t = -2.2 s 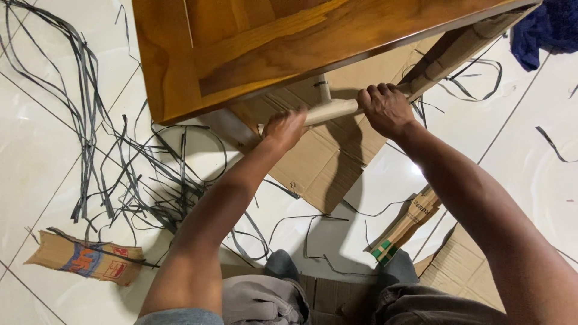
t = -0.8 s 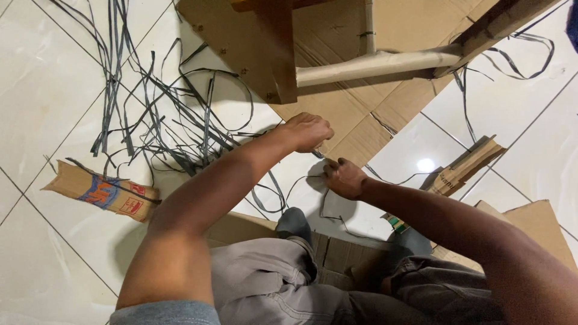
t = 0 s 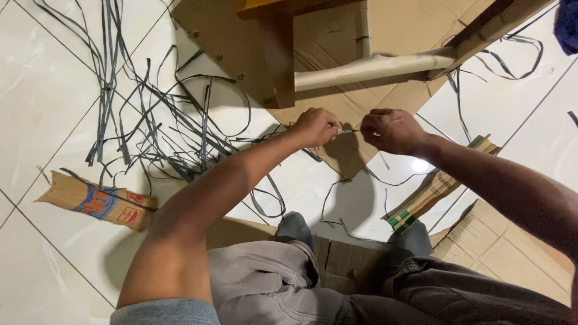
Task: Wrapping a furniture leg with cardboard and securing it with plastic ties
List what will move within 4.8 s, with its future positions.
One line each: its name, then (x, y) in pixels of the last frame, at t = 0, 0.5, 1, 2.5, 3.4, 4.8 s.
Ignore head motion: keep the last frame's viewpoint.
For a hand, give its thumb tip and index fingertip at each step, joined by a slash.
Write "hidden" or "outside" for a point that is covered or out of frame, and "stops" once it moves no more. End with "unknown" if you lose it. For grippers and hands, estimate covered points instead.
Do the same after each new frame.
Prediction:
short black plastic tie: (350, 132) (378, 127) (399, 103) (399, 85) (391, 79) (385, 77)
left hand: (339, 133)/(338, 138) (360, 122)/(359, 125) (394, 86)/(379, 92) (379, 84)/(381, 71) (389, 71)/(378, 85) (385, 75)/(391, 70)
right hand: (364, 136)/(372, 133) (393, 131)/(390, 120) (405, 112)/(403, 112) (407, 82)/(401, 79) (395, 73)/(402, 83) (390, 61)/(386, 60)

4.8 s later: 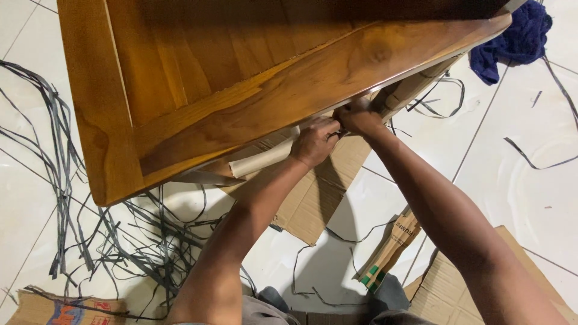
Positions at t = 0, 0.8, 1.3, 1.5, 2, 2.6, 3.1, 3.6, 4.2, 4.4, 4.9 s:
short black plastic tie: (339, 132) (350, 133) (351, 135) (351, 135) (350, 139) (350, 134) (351, 133) (350, 136) (348, 135) stops
left hand: (335, 136)/(340, 130) (345, 130)/(337, 131) (349, 133)/(341, 128) (348, 130)/(345, 130) (347, 133)/(349, 131) (343, 137)/(346, 134) (341, 134)/(345, 134) (344, 137)/(346, 133) (342, 133)/(341, 131) (340, 131)/(339, 129) (338, 127)/(334, 127)
right hand: (342, 113)/(340, 110) (348, 144)/(351, 130) (350, 141)/(349, 147) (351, 144)/(349, 147) (352, 152)/(354, 152) (354, 137)/(352, 135) (348, 136)/(353, 135) (353, 135)/(352, 141) (351, 133)/(352, 137) (352, 138)/(352, 140) (349, 149)/(348, 146)

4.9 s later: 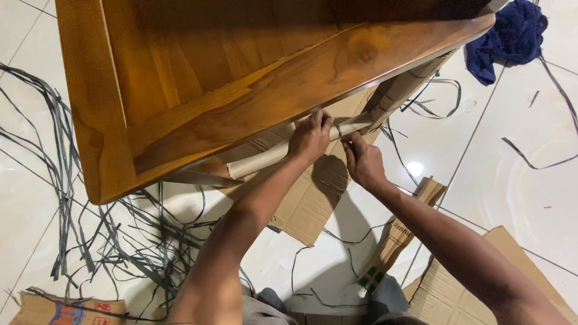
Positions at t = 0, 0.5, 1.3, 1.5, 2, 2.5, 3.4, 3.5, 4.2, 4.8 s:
left hand: (332, 123)/(328, 123) (332, 121)/(327, 124) (335, 134)/(332, 132) (337, 133)/(334, 131) (339, 131)/(336, 131) (336, 133)/(335, 133) (333, 134)/(332, 131) (333, 134)/(332, 131) (334, 136)/(336, 132) (336, 131)/(335, 130)

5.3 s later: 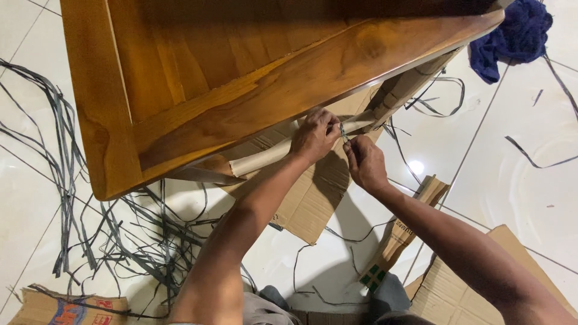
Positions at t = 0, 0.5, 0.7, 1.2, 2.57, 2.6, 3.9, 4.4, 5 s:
short black plastic tie: (343, 131) (342, 130) (330, 137) stops
long black plastic tie: (400, 149) (400, 149) (400, 149) (400, 149) (344, 195) (341, 192) (424, 170) stops
short black plastic tie: hidden hidden hidden hidden hidden hidden (220, 199) (214, 194) (230, 192)
left hand: (336, 128)/(334, 127) (327, 128)/(334, 117) (316, 146)/(326, 133) (290, 190)/(293, 190) (283, 161)/(285, 161) (278, 159)/(278, 160) (187, 214)/(193, 209) (186, 207)/(192, 204) (218, 213)/(224, 207)
right hand: (346, 147)/(349, 149) (347, 156)/(351, 156) (350, 170)/(352, 167) (350, 210)/(357, 210) (337, 189)/(335, 194) (338, 195)/(335, 200) (261, 232)/(253, 223) (244, 223)/(225, 212) (252, 224)/(249, 213)

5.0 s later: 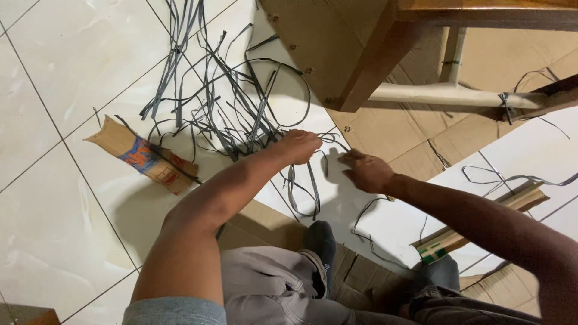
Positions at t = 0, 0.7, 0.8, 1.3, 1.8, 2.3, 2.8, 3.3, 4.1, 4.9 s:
short black plastic tie: (325, 139) (342, 145) (348, 145) (407, 165) (436, 140) (427, 135) (429, 130) (436, 128) (440, 111) (434, 127)
left hand: (309, 153)/(313, 151) (335, 148)/(340, 143) (347, 152)/(349, 148) (390, 155)/(383, 160) (432, 132)/(420, 137) (433, 106)/(434, 103) (427, 119)/(419, 123) (446, 109)/(441, 110) (446, 111)/(448, 114) (441, 118)/(437, 119)
right hand: (346, 173)/(343, 164) (356, 165)/(343, 153) (372, 162)/(361, 154) (435, 179)/(436, 176) (449, 159)/(445, 164) (435, 149)/(430, 151) (432, 130)/(429, 134) (440, 137)/(433, 138) (448, 92)/(442, 102) (427, 137)/(430, 125)

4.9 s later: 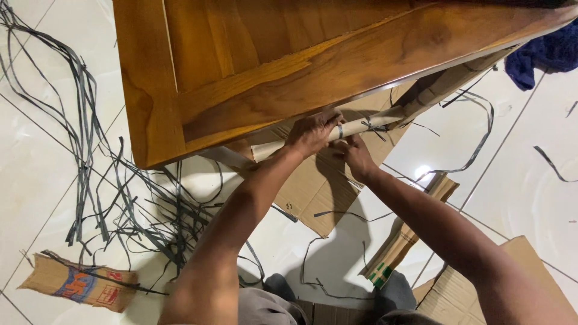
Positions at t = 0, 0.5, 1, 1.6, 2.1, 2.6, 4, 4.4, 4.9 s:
left hand: (338, 125)/(337, 125) (330, 124)/(339, 110) (336, 112)/(338, 117) (336, 130)/(341, 112) (334, 129)/(338, 120) (331, 128)/(339, 110) (334, 117)/(332, 119) (329, 114)/(326, 117) (329, 111)/(326, 115)
right hand: (335, 145)/(337, 130) (344, 150)/(339, 152) (343, 150)/(342, 152) (345, 141)/(348, 143) (337, 142)/(337, 142) (341, 127)/(350, 120) (340, 123)/(342, 128) (342, 133)/(343, 138) (344, 139)/(343, 142)

